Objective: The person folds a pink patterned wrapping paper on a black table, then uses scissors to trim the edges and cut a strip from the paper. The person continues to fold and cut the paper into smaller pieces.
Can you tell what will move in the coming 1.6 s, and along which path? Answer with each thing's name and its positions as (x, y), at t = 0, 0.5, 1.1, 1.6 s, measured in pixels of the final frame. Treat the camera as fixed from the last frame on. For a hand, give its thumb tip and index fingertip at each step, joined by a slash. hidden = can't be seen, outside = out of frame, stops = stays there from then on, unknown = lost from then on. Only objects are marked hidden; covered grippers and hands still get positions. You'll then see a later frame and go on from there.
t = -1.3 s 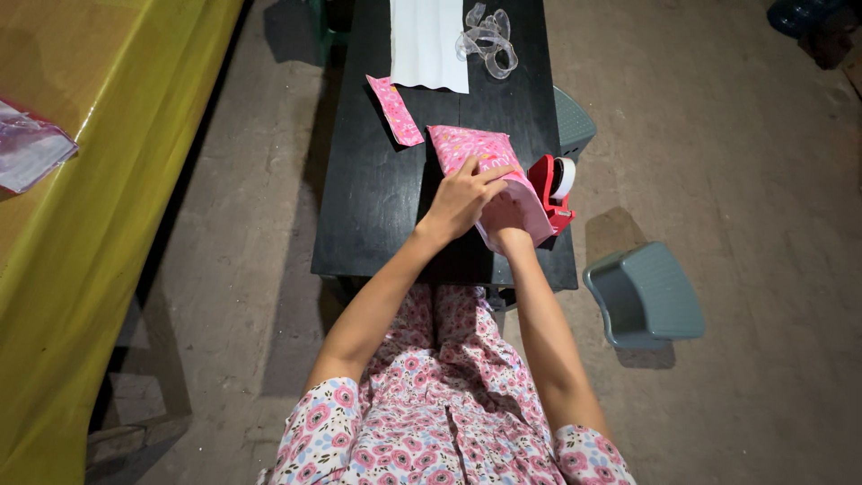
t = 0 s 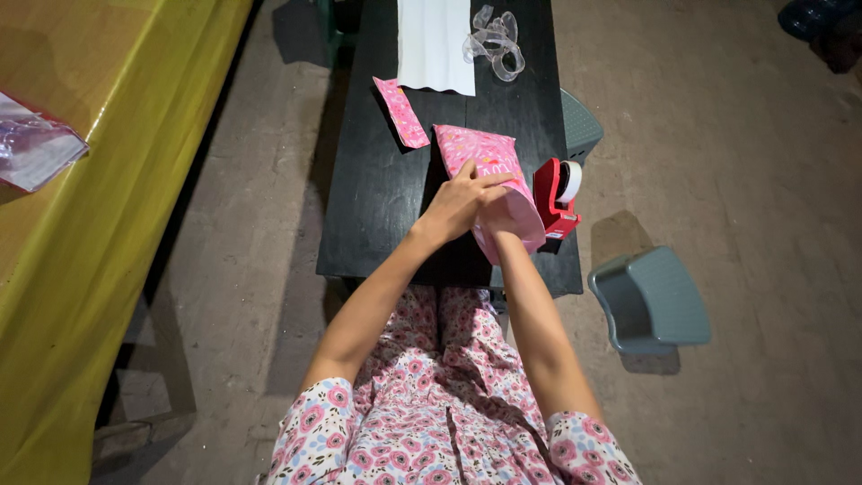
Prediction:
pink patterned wrapping paper package: (488, 181) (485, 179) (484, 186) (472, 197)
left hand: (480, 198)/(507, 189) (481, 203)/(509, 193) (468, 216)/(498, 207) (470, 256)/(473, 251)
right hand: (472, 199)/(476, 175) (477, 210)/(483, 190) (470, 213)/(471, 205) (479, 288)/(467, 282)

